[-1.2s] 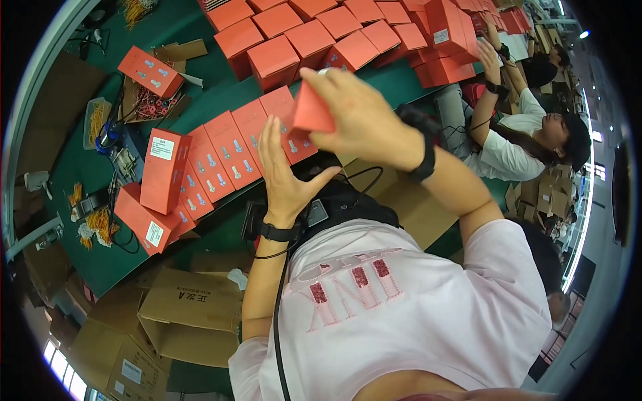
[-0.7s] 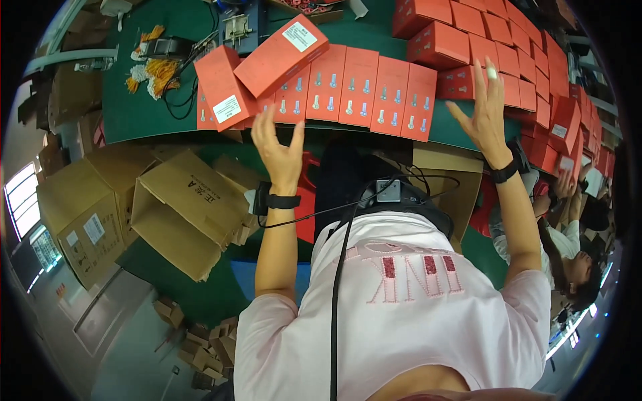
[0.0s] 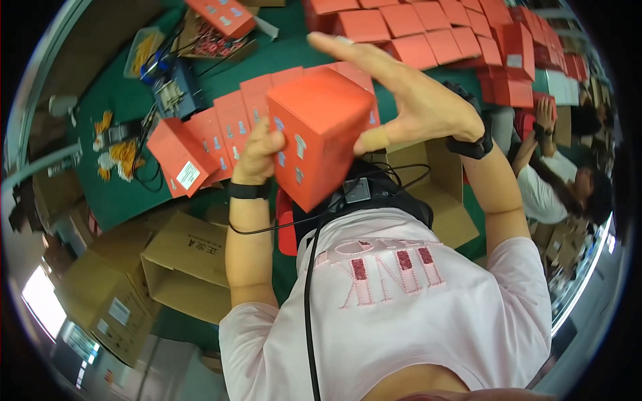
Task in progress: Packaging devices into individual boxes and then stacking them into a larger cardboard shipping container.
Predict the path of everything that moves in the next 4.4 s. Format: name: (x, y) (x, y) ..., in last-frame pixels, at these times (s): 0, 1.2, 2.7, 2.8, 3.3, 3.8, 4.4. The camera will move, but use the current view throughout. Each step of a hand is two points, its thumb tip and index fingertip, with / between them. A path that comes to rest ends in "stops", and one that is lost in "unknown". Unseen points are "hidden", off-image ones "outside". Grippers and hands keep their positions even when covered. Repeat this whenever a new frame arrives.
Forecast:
red product box: (316, 132) (323, 112) (327, 113) (328, 116) (311, 102) (266, 110) (257, 120)
white protective bag: hidden hidden (322, 116) (323, 117) (313, 103) (322, 98) (320, 96)
left hand: (277, 133)/(297, 99) (331, 134)/(319, 90) (323, 147)/(307, 86) (322, 147)/(307, 86) (296, 130)/(292, 83) (327, 122)/(315, 75) (339, 113)/(314, 63)
right hand: (361, 136)/(320, 43) (332, 114)/(330, 100) (349, 131)/(328, 111) (342, 135)/(325, 102) (347, 101)/(346, 96) (331, 95)/(327, 84) (321, 96)/(321, 87)

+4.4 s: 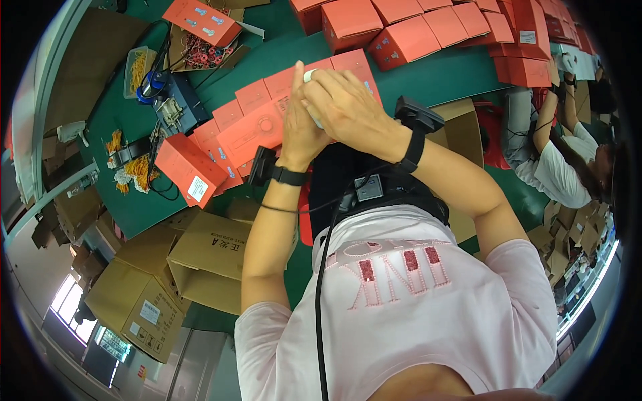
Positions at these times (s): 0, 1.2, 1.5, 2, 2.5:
white protective bag: (314, 100) (287, 102) (294, 87) (292, 71) (288, 72)
left hand: (339, 113)/(303, 65) (200, 81)/(232, 66) (225, 98)/(256, 61) (254, 73)/(277, 52) (284, 75)/(291, 56)
right hand: (313, 103)/(312, 93) (361, 136)/(350, 116) (373, 129)/(353, 116) (382, 145)/(357, 116) (384, 153)/(374, 101)

